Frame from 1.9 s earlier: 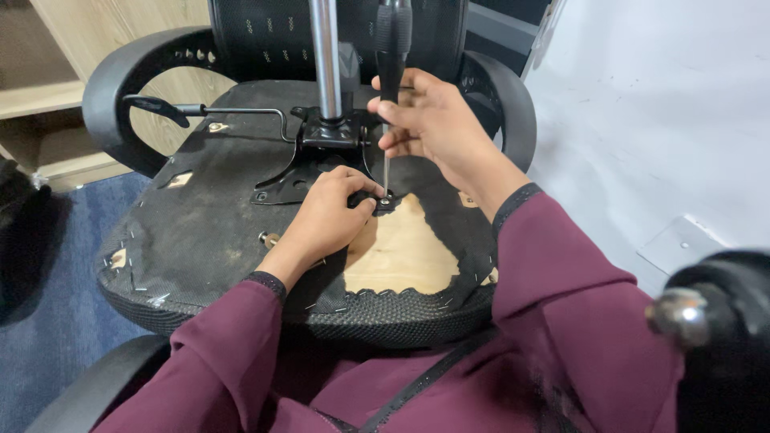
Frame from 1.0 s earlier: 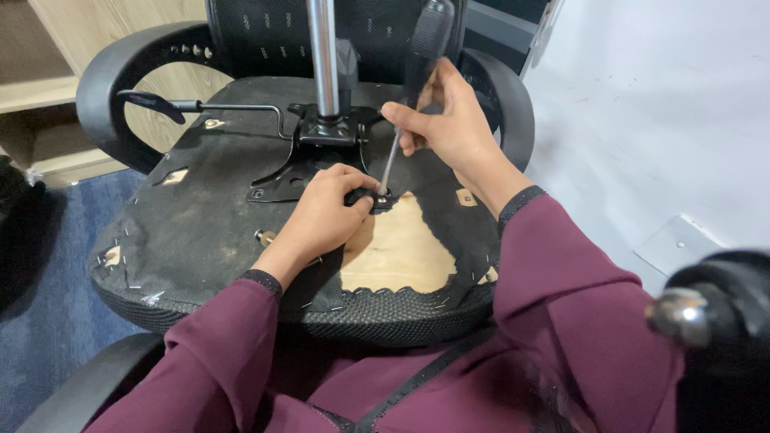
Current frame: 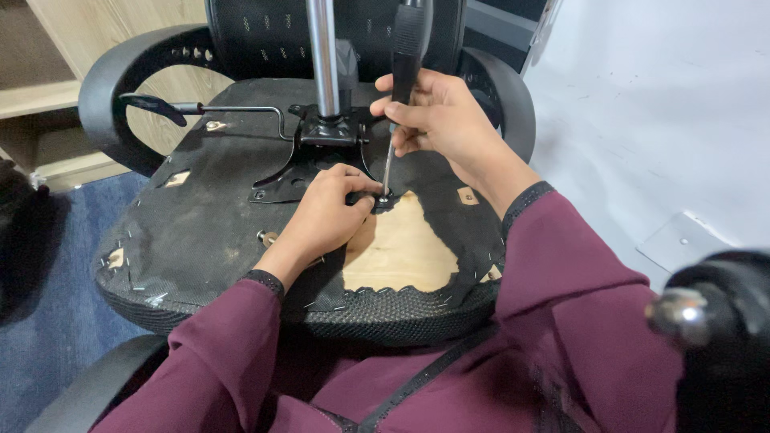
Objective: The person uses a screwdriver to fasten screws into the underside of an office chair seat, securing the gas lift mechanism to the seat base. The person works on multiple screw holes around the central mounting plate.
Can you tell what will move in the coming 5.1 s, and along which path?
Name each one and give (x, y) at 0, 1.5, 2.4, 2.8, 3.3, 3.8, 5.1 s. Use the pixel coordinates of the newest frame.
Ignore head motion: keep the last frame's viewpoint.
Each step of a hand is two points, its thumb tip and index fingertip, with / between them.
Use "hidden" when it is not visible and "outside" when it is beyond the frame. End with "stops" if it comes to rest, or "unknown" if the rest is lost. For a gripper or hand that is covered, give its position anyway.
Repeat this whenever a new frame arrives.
black-handled screwdriver: (401, 90) (368, 90) (413, 93) (416, 92) (410, 89) stops
right hand: (387, 106)/(382, 89) (365, 121)/(380, 106) (392, 106)/(409, 91) (387, 107)/(409, 82) (401, 99)/(397, 101) (400, 99)/(396, 105) (396, 110)/(394, 101)

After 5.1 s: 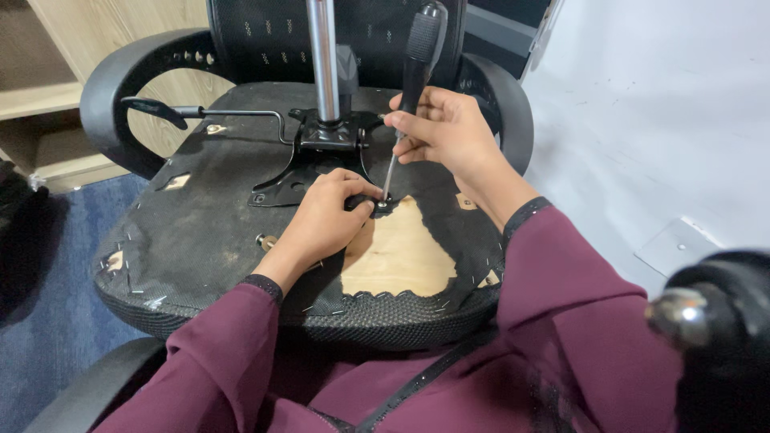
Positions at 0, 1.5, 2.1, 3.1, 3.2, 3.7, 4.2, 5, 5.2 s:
black-handled screwdriver: (409, 99) (404, 97) (406, 97) (392, 95) (399, 97) (408, 96) stops
right hand: (395, 115)/(394, 106) (382, 116)/(406, 106) (382, 116)/(398, 106) (389, 116)/(392, 98) (387, 118)/(392, 107) (393, 110)/(393, 109) (407, 112)/(395, 104) (394, 119)/(409, 110) (395, 120)/(400, 103)

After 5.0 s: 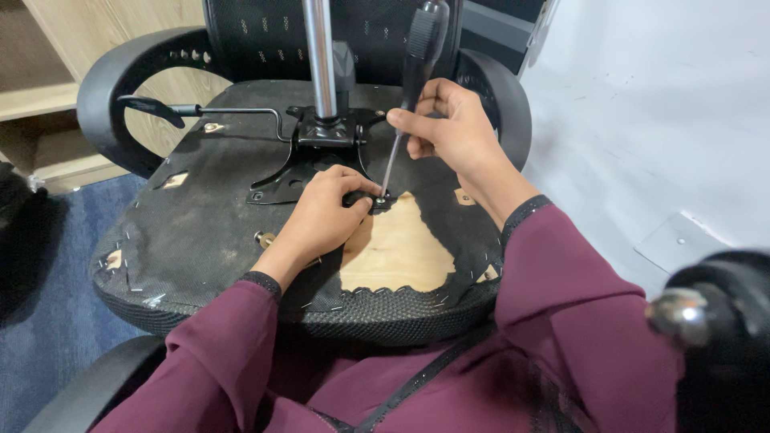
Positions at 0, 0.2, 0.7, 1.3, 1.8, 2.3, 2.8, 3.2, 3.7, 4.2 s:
black-handled screwdriver: (408, 96) (409, 95) (416, 96) (413, 93) (410, 93) (406, 93) (407, 96) (429, 101) (510, 149) (534, 165)
right hand: (393, 116)/(408, 107) (394, 117)/(398, 100) (393, 116)/(403, 102) (394, 108)/(396, 96) (393, 113)/(392, 100) (378, 118)/(386, 103) (379, 121)/(398, 116) (411, 109)/(411, 104) (503, 126)/(483, 144) (542, 143)/(515, 156)

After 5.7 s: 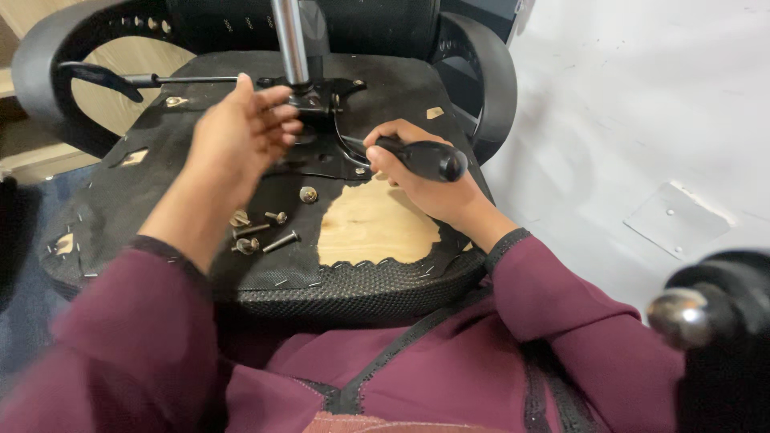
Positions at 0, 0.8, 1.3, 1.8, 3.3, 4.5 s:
black-handled screwdriver: (407, 156) (405, 144) (420, 124) (413, 128) stops
silver screw with washer: (308, 194) (308, 194) (308, 194) (308, 194) (226, 156) (229, 165)
black office chair seat with backrest and armrests: (295, 158) (291, 155) (289, 154) (271, 152) stops
left hand: (250, 80)/(286, 97) (218, 158)/(236, 141) (220, 171)/(243, 139) (233, 159)/(245, 139) (217, 147)/(218, 141) (219, 168)/(217, 161)
right hand: (370, 153)/(369, 147) (377, 153)/(374, 137) (395, 131)/(393, 119) (388, 134)/(389, 121) stops

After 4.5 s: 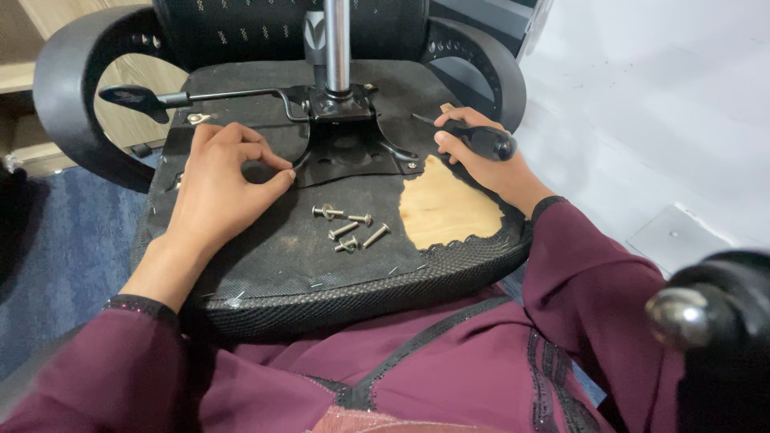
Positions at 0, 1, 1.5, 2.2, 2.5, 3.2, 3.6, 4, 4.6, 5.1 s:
black-handled screwdriver: (464, 133) (462, 130) (367, 60) (313, 55) (297, 54) (270, 53) (272, 56) (265, 58) (262, 52) (281, 54)
right hand: (438, 139)/(439, 126) (437, 131)/(435, 121) (336, 73)/(343, 67) (291, 66)/(308, 83) (280, 67)/(289, 79) (234, 82)/(280, 77) (259, 72)/(253, 63) (237, 95)/(278, 79) (231, 85)/(275, 89) (272, 58)/(278, 46)

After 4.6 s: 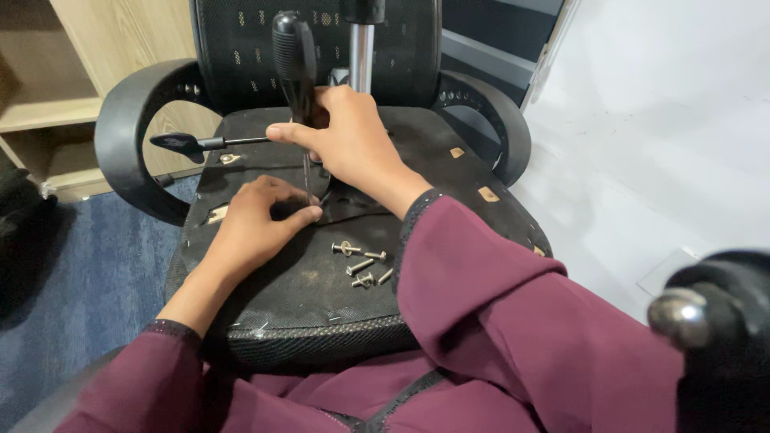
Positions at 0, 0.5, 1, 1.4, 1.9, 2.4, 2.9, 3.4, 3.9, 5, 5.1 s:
black-handled screwdriver: (301, 106) (316, 106) (295, 110) (305, 114) (311, 121) (315, 119) (299, 123) (304, 120) stops
right hand: (273, 133)/(309, 136) (309, 110)/(313, 98) (272, 134)/(304, 117) (291, 134)/(289, 107) (284, 135)/(305, 121) (298, 127)/(302, 104) (273, 147)/(303, 138) (291, 147)/(294, 136) (298, 136)/(307, 104) (284, 147)/(309, 140) (278, 147)/(302, 137)

